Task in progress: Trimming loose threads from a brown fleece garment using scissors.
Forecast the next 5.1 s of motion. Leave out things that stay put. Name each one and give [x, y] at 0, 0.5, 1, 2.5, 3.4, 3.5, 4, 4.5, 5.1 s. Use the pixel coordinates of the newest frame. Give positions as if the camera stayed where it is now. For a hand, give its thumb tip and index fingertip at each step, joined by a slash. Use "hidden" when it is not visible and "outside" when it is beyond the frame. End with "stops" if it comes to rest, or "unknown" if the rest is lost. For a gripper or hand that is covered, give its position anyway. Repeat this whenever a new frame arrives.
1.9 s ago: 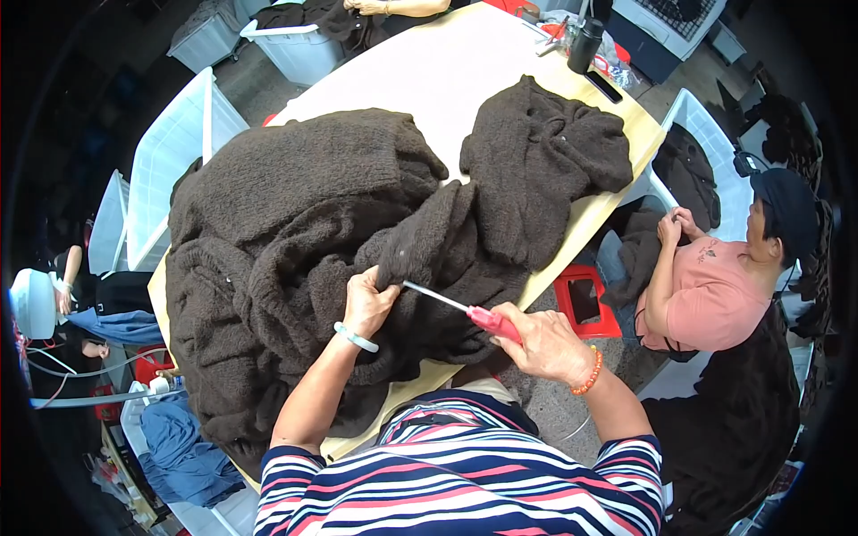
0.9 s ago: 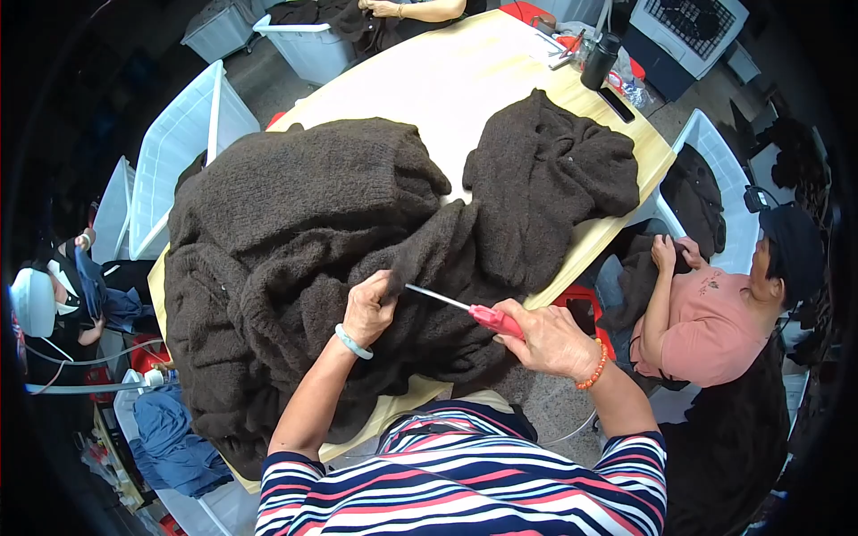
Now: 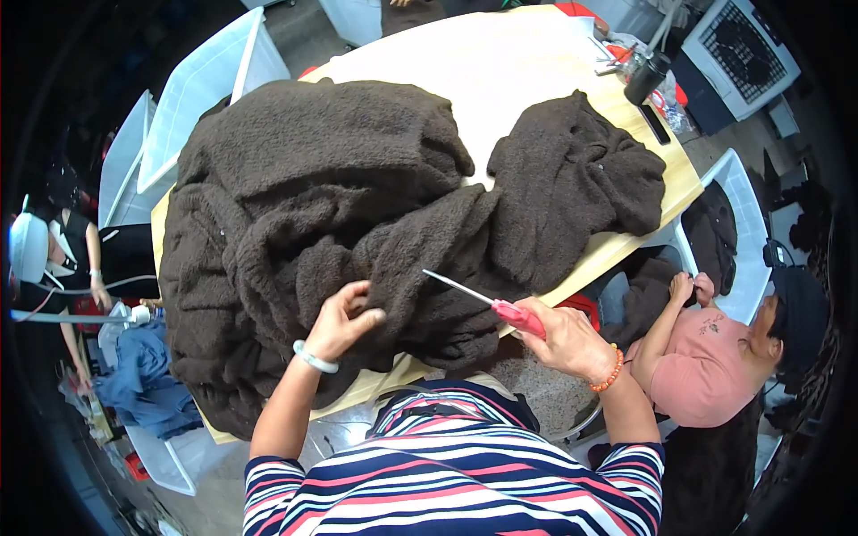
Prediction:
red-handled trimming tool: [504, 310] [489, 302] [403, 201] [382, 247] [300, 271] [301, 271] [333, 269] [366, 253] [381, 270]
brown fleece garment: [422, 275] [364, 292] [340, 300] [307, 301] [294, 291] [290, 291] [294, 288] [305, 291] [336, 290]
left hand: [379, 310]/[374, 286] [380, 321]/[367, 314] [318, 348]/[307, 295] [297, 253]/[220, 235] [245, 246]/[247, 247] [247, 242]/[250, 244] [241, 245]/[249, 250] [282, 249]/[293, 250] [289, 257]/[299, 260]
right hand: [518, 337]/[517, 311] [502, 329]/[509, 313] [429, 256]/[422, 219] [399, 268]/[407, 254] [329, 292]/[319, 271] [327, 287]/[318, 266] [355, 289]/[350, 267] [384, 277]/[382, 256] [402, 295]/[399, 271]

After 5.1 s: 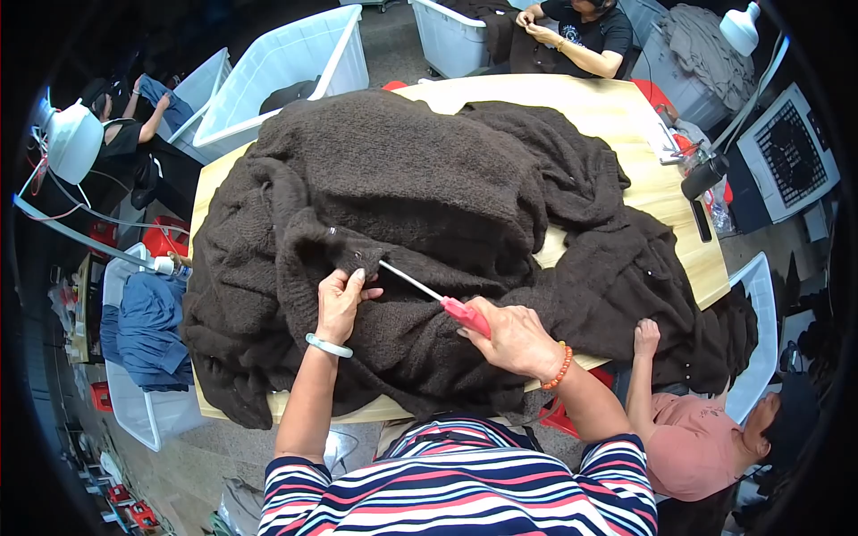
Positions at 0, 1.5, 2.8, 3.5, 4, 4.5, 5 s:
red-handled trimming tool: [453, 307] [475, 351] [676, 267] [550, 292] [526, 306] [499, 296] [493, 286]
brown fleece garment: [409, 315] [417, 323] [641, 237] stops
brown fleece garment: [409, 167] [409, 167] [409, 167] [335, 248] [341, 237] [388, 214] [415, 208]
left hand: [359, 266]/[367, 272] [316, 325]/[301, 310] [530, 310]/[526, 270] [225, 349]/[222, 324] [305, 340]/[303, 345] [378, 298]/[381, 284] [418, 262]/[394, 244]
right hand: [467, 335]/[470, 312] [486, 369]/[487, 350] [676, 290]/[681, 282] [550, 312]/[546, 287] [524, 327]/[519, 303] [490, 321]/[495, 292] [481, 309]/[491, 282]

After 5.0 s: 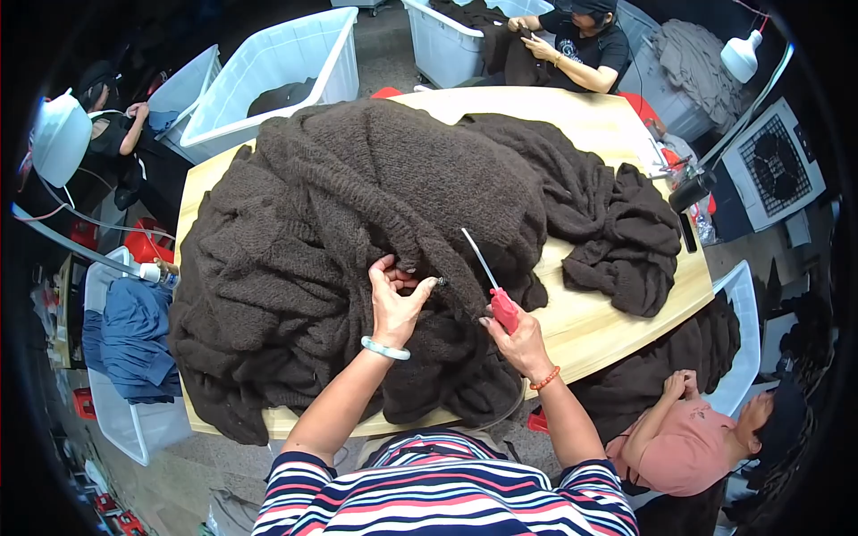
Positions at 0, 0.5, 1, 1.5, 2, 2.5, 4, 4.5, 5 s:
red-handled trimming tool: [499, 299] [499, 328] [522, 311] [523, 325] [535, 337] [536, 372] [510, 375] [482, 364] [512, 322]
brown fleece garment: [422, 221] [429, 219] [444, 204] [450, 208] [439, 224] [451, 238] [411, 252] [392, 242] [370, 220]
left hand: [427, 276]/[401, 257] [412, 231]/[402, 233] [451, 226]/[446, 197] [447, 256]/[452, 233] [434, 338]/[427, 317] [422, 329]/[413, 325] [411, 362]/[414, 350] [414, 434]/[415, 424] [325, 171]/[323, 166]
right hand: [487, 322]/[496, 295] [495, 349]/[505, 333] [518, 337]/[526, 319] [521, 353]/[531, 339] [537, 357]/[540, 342] [538, 383]/[541, 369] [523, 393]/[529, 380] [497, 380]/[496, 364] [510, 340]/[509, 323]

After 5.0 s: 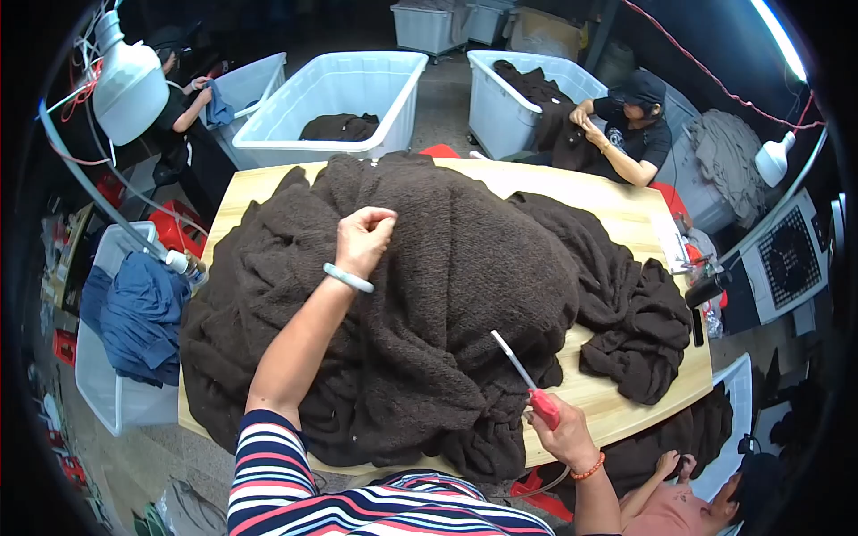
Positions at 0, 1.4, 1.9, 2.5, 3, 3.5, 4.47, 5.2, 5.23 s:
red-handled trimming tool: [539, 398] [558, 361] [544, 290] [626, 269] [587, 398] [546, 413] [540, 411] [559, 280] [553, 275]
brown fleece garment: [442, 288] [472, 295] [492, 293] [514, 297] [510, 312] [510, 312] [524, 302] [528, 324] [526, 323]
left hand: [398, 226]/[396, 219] [466, 229]/[445, 208] [497, 379]/[500, 368] [482, 342]/[483, 307] [502, 332]/[504, 328] [495, 343]/[497, 338] [513, 315]/[513, 314] [523, 377]/[526, 372] [523, 378]/[525, 375]
right hand: [534, 414]/[536, 398] [551, 380]/[554, 359] [523, 323]/[555, 297] [611, 290]/[619, 285] [578, 410]/[586, 401] [539, 433]/[553, 425] [541, 433]/[557, 424] [546, 316]/[573, 309] [543, 307]/[568, 301]

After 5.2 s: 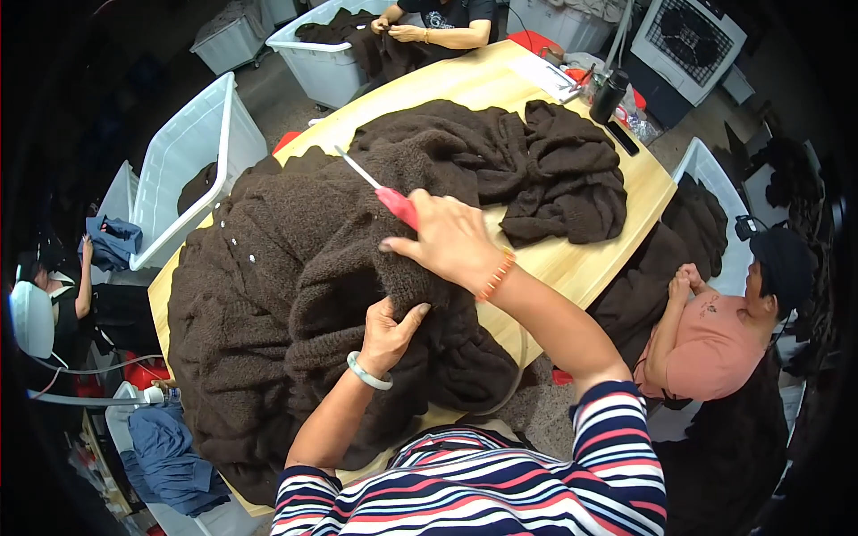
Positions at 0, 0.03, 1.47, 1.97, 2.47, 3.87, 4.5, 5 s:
red-handled trimming tool: [386, 196] [381, 194] [535, 328] [528, 332] [519, 356] hidden [590, 253] [589, 343]
brown fleece garment: [389, 255] [389, 255] [423, 259] [416, 265] [415, 280] [559, 303] [581, 175] [581, 175]
brown fleece garment: [463, 141] [463, 141] [463, 141] [463, 141] [463, 141] [463, 141] [463, 141] [441, 139]
left hand: [425, 304]/[427, 297] [426, 305]/[428, 300] [455, 273]/[459, 271] [442, 287]/[449, 278] [437, 302]/[444, 291] [546, 440]/[554, 433] [484, 231]/[483, 187] [469, 190]/[466, 155]
right hand: [397, 237]/[424, 211] [392, 230]/[417, 206] [535, 349]/[547, 337] [531, 358]/[542, 347] [527, 375]/[541, 362] [610, 231]/[610, 206] [587, 268]/[594, 259] [583, 357]/[589, 344]

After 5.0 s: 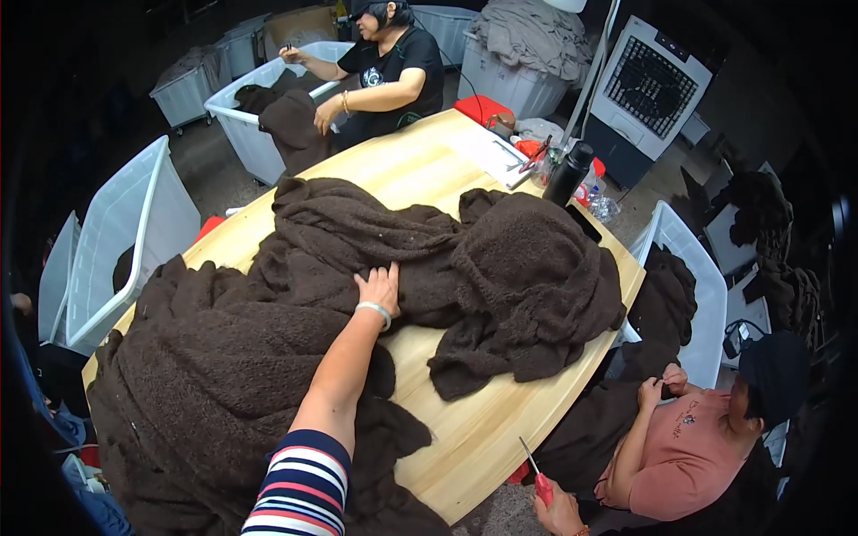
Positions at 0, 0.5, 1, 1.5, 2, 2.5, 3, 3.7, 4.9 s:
red-handled trimming tool: [540, 481] [546, 485] [514, 444] [434, 454] [476, 428] [436, 385] [294, 487] outside [269, 511]
brown fleece garment: [362, 248] [373, 239] [170, 291] [186, 415] [198, 407] [158, 433] [162, 459] [165, 444] [197, 423]
left hand: [397, 307]/[394, 265] [358, 234]/[362, 221] unknown
right hand: [532, 497]/[541, 480] [539, 499]/[544, 481] [508, 465]/[511, 440] [433, 480]/[437, 450] [465, 452]/[466, 424] [432, 417]/[422, 384] [308, 511]/[287, 479] outside outside/[279, 513]

